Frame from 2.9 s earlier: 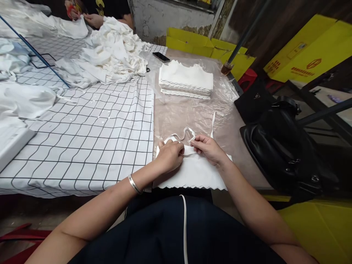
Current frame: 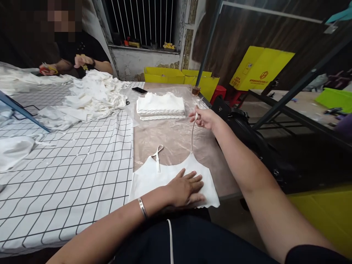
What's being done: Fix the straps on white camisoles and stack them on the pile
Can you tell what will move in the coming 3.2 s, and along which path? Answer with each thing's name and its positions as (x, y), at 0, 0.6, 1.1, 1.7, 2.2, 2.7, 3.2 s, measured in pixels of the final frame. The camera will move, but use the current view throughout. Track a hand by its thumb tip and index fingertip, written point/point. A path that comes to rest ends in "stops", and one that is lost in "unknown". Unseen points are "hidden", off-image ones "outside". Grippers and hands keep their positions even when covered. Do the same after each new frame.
white scalloped camisole: (172, 182) (173, 188) (176, 189) (174, 189) (175, 189) (174, 191) (169, 190)
left hand: (208, 200)/(208, 187) (200, 159)/(206, 158) (192, 150)/(197, 148) (189, 181)/(184, 176) (192, 178)/(188, 176) (191, 178)/(189, 178) (193, 189)/(194, 176)
right hand: (194, 106)/(190, 116) (207, 174)/(199, 170) (205, 196)/(201, 193) (199, 169)/(200, 165) (195, 164)/(197, 156) (192, 176)/(192, 170) (190, 164)/(191, 161)

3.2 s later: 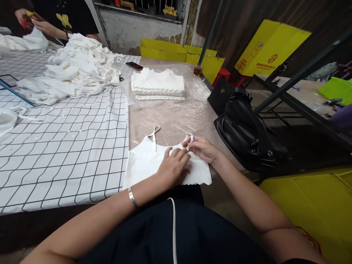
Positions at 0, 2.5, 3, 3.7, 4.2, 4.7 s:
white scalloped camisole: (165, 167) (158, 79) stops
white scalloped camisole: hidden hidden hidden (107, 132) (136, 143) (168, 132)
white camisole: hidden hidden hidden (93, 135) (109, 147) (90, 138)
left hand: (188, 168)/(190, 156) (136, 84)/(133, 81) (92, 76)/(94, 75) (118, 161)/(123, 162) (94, 127)/(94, 125) unknown
right hand: (187, 144)/(187, 141) (181, 86)/(186, 84) unknown

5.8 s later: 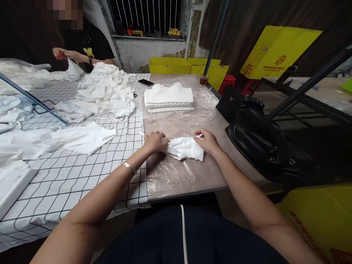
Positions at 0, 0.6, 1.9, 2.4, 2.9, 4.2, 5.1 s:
white scalloped camisole: (184, 148) (187, 146) (183, 158) (178, 135) (177, 158) (180, 158) (180, 161)
left hand: (167, 141)/(164, 140) (185, 159)/(178, 160) (175, 166)/(177, 161) (140, 138)/(145, 136) (158, 165)/(159, 158) (158, 154)/(160, 155) (168, 170)/(168, 170)
right hand: (195, 138)/(196, 135) (188, 131)/(192, 135) (180, 140)/(182, 139) (206, 120)/(209, 119) (169, 137)/(174, 137) (197, 111)/(199, 115) (190, 164)/(186, 153)

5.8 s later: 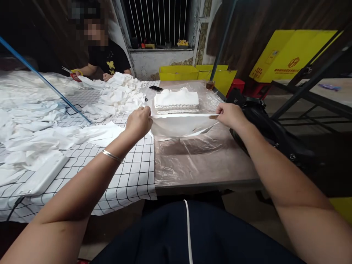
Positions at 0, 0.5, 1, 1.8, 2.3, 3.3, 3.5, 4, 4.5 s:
white scalloped camisole: (184, 125) (181, 104) (181, 128) (200, 143) (191, 129) (191, 162) (189, 161) (190, 163) (187, 161)
left hand: (147, 120)/(150, 119) (135, 91)/(135, 93) (209, 90)/(212, 89) (177, 150)/(179, 149) (151, 117)/(156, 114) (160, 177)/(161, 178) (165, 148)/(163, 152) (171, 129)/(168, 126) (170, 137)/(173, 130)
right hand: (209, 119)/(217, 117) (216, 94)/(227, 98) (161, 147)/(156, 156) (201, 154)/(198, 153) (230, 122)/(233, 120) (228, 170)/(229, 163) (209, 170)/(205, 160) (198, 177)/(194, 167) (175, 138)/(176, 138)

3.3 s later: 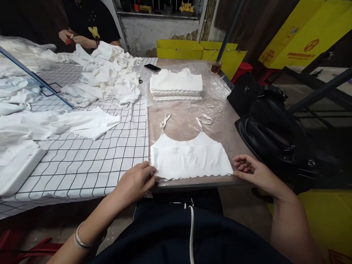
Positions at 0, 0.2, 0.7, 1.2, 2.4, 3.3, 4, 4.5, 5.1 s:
white scalloped camisole: (190, 158) (188, 158) (189, 159) (186, 158) (183, 160) (182, 160) (184, 161) stops
left hand: (155, 176)/(156, 176) (161, 143)/(159, 147) (169, 120)/(166, 116) (168, 129)/(172, 122) (168, 125)/(167, 123) (158, 125)/(161, 120) (175, 143)/(176, 146) (173, 152)/(173, 151) (176, 150)/(174, 154)
right hand: (231, 170)/(232, 161) (211, 169)/(206, 157) (197, 175)/(193, 164) (173, 132)/(174, 132) (165, 129)/(169, 130) (174, 146)/(179, 146) (174, 141)/(182, 136) (175, 139)/(185, 134) (171, 146)/(181, 140)

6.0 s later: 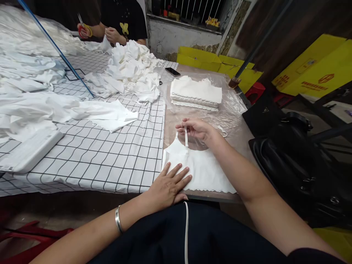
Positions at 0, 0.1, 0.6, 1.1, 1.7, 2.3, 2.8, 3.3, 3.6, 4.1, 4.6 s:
white scalloped camisole: (198, 169) (198, 169) (198, 170) (194, 171) (194, 170) (214, 173) (213, 176) (202, 173) (196, 172) stops
left hand: (187, 198)/(191, 178) (187, 199)/(192, 177) (184, 199)/(189, 175) (203, 142)/(198, 145) (217, 117)/(223, 116) (252, 115)/(274, 88) (252, 143)/(265, 114) (212, 151)/(212, 150) (210, 166)/(206, 159) (214, 164)/(211, 164) (213, 163)/(211, 165)
right hand: (179, 126)/(183, 122) (175, 127)/(178, 120) (170, 127)/(175, 120) (208, 169)/(206, 161) (200, 180)/(199, 167) (213, 173)/(209, 163) (265, 142)/(241, 146) (238, 148)/(232, 151) (227, 154)/(228, 156) (220, 158)/(223, 160) (219, 162)/(221, 163)

